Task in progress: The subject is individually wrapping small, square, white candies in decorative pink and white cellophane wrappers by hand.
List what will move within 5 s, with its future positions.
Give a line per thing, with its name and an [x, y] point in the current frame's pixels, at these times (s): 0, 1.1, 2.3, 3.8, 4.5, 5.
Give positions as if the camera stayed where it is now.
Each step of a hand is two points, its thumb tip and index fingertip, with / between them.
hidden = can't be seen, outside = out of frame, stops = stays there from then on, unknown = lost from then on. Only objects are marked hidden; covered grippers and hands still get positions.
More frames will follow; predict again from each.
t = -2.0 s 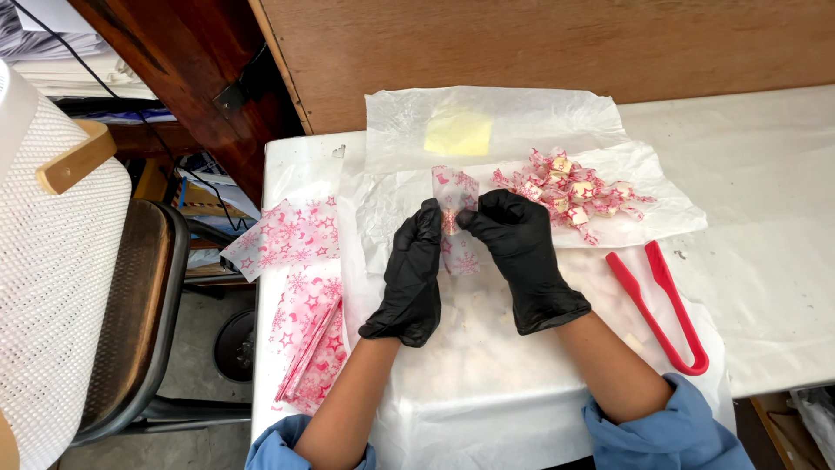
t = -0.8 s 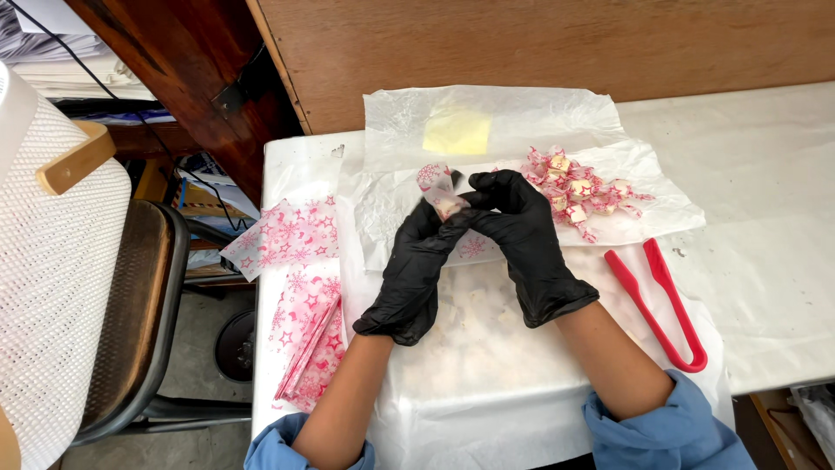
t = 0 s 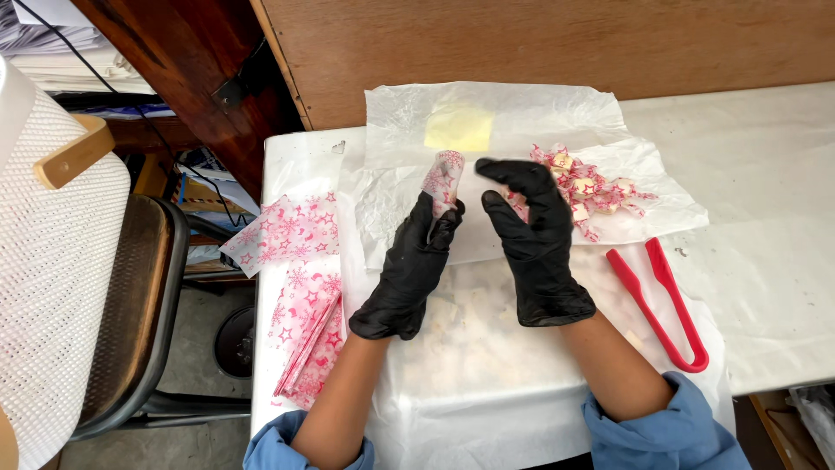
white candy in pink star-patterned wrapper: [442, 204] [459, 198] [452, 210] [453, 219] [456, 223] [463, 226]
left hand: [446, 216]/[431, 190] [466, 213]/[444, 179] [479, 225]/[448, 191] [464, 230]/[454, 200] [466, 235]/[471, 198] [489, 235]/[463, 198]
right hand: [466, 197]/[490, 166] [497, 182]/[506, 171] [461, 210]/[470, 198] [453, 233]/[479, 163] [498, 192]/[493, 183] [491, 200]/[504, 164]

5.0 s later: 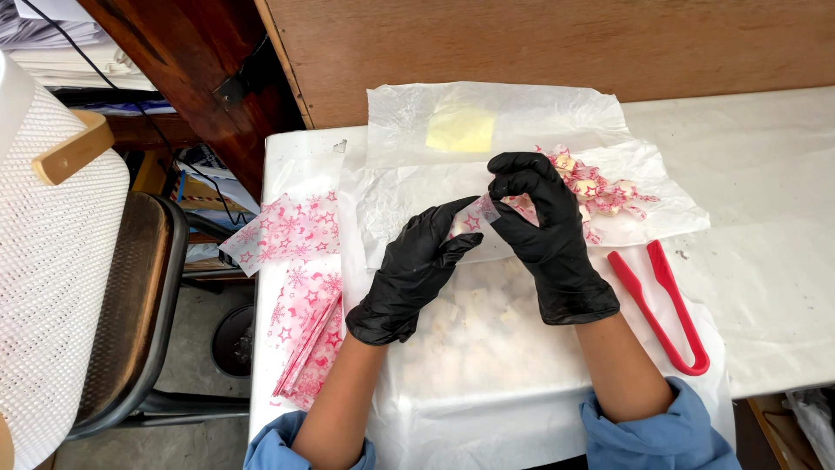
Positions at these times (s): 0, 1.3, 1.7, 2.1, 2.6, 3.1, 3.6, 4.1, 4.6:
white candy in pink star-patterned wrapper: [465, 226] [457, 200] [463, 201] [463, 203] [468, 196] [463, 201] [455, 199] [463, 207] [463, 211]
left hand: [491, 235]/[465, 197] [461, 215]/[447, 195] [464, 217]/[445, 193] [464, 218]/[447, 203] [458, 230]/[453, 204] [472, 218]/[458, 192] [486, 212]/[461, 188] [477, 230]/[459, 198] [469, 224]/[466, 195]
right hand: [493, 200]/[506, 163] [457, 212]/[474, 186] [460, 215]/[477, 187] [452, 217]/[479, 193] [472, 211]/[484, 199] [466, 206]/[479, 189] [458, 211]/[471, 195] [481, 195]/[489, 194] [468, 209]/[478, 165]

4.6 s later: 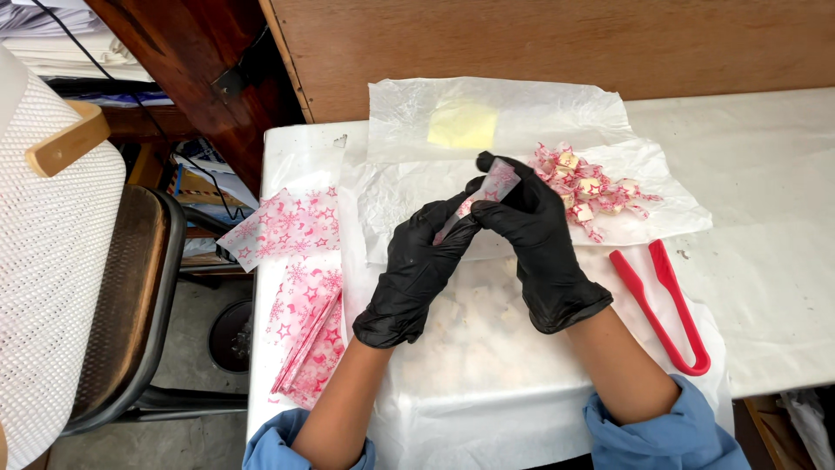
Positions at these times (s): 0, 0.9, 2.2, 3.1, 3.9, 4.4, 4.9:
white candy in pink star-patterned wrapper: [468, 208] [478, 201] [467, 223] [456, 235] stops
left hand: [474, 221]/[471, 192] [490, 248]/[458, 173] [480, 231]/[467, 219] [475, 249]/[463, 227] [473, 251]/[463, 223] [480, 259]/[466, 232] [451, 244]/[458, 219]
right hand: [474, 206]/[484, 162] [481, 197]/[495, 174] [478, 234]/[484, 219] [488, 223]/[497, 212] [463, 259]/[473, 232] [470, 251]/[480, 229] [469, 250]/[477, 228]

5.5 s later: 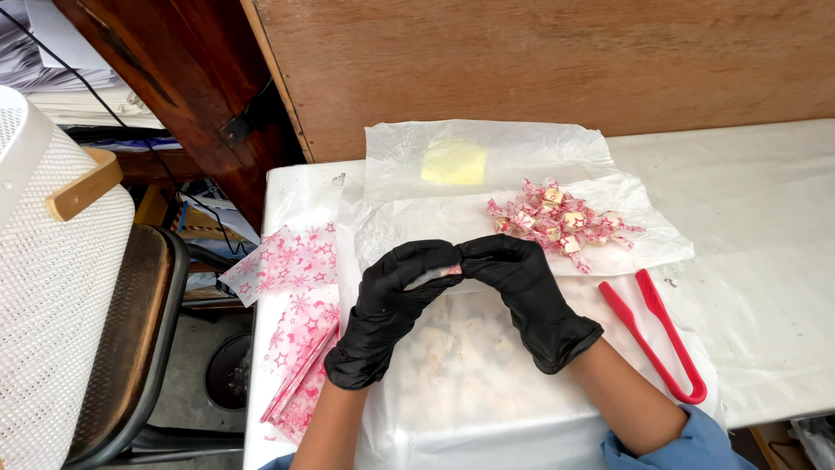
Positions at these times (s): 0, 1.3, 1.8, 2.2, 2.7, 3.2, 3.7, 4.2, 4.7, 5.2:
white candy in pink star-patterned wrapper: [450, 270] [453, 258] [460, 266] [458, 255] [453, 254] [454, 259] [456, 255] [455, 252] [457, 251] [436, 239]
left hand: [463, 283]/[446, 250] [465, 277]/[444, 251] [444, 282]/[446, 270] [462, 284]/[449, 229] [459, 268]/[435, 233] [467, 290]/[446, 253] [476, 288]/[444, 235] [469, 277]/[439, 228] [458, 258]/[438, 224] [437, 246]/[408, 226]
right hand: [460, 265]/[465, 251] [464, 265]/[471, 248] [464, 266]/[464, 256] [466, 256]/[471, 242] [469, 266]/[480, 252] [469, 268]/[465, 249] [463, 263]/[472, 248] [463, 251]/[466, 237] [471, 257]/[475, 234] [459, 308]/[500, 187]

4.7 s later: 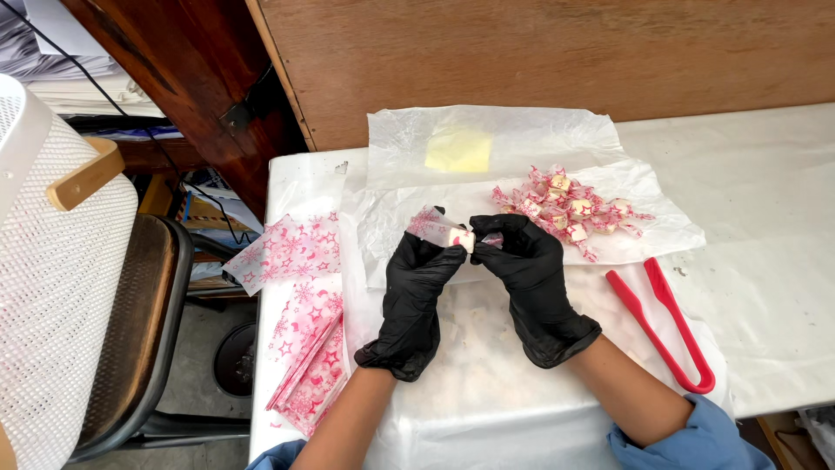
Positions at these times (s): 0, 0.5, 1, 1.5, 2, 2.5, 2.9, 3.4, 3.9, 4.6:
white candy in pink star-patterned wrapper: [461, 240] [439, 228] [458, 237] [463, 245] [451, 252] [443, 244] [450, 248] [440, 258] [448, 278] [441, 279]
left hand: [462, 248]/[441, 213] [441, 236]/[411, 216] [491, 263]/[463, 231] [483, 268]/[449, 225] [466, 253]/[445, 224] [445, 261]/[437, 221] [457, 258]/[451, 223] [453, 247]/[453, 229] [450, 244]/[465, 264] [446, 251]/[459, 276]
right hand: [475, 246]/[479, 223] [463, 298]/[504, 175] [463, 251]/[472, 229] [479, 242]/[469, 237] [469, 256]/[465, 243] [465, 251]/[477, 235] [472, 250]/[484, 239] [473, 245]/[483, 227] [483, 270]/[478, 248] [467, 271]/[469, 255]

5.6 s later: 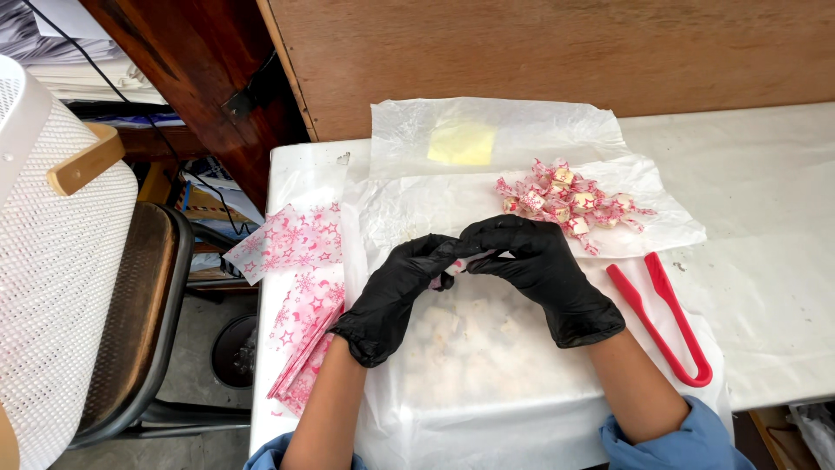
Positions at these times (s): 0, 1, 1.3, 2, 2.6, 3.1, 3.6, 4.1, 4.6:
white candy in pink star-patterned wrapper: [455, 266] [460, 246] [460, 249] [453, 237] stops
left hand: [454, 250]/[470, 246] [466, 244]/[463, 230] [483, 266]/[457, 233] [458, 242]/[454, 226] [469, 251]/[449, 227] [471, 246]/[435, 201] [473, 256]/[444, 212] [476, 260]/[425, 196] [478, 256]/[435, 205]
right hand: [465, 266]/[473, 244] [504, 250]/[490, 230] [520, 229]/[494, 224] [499, 240]/[490, 215] [471, 244]/[477, 226] [478, 245]/[480, 211] [484, 257]/[468, 230] [473, 242]/[480, 197] [470, 245]/[476, 201]

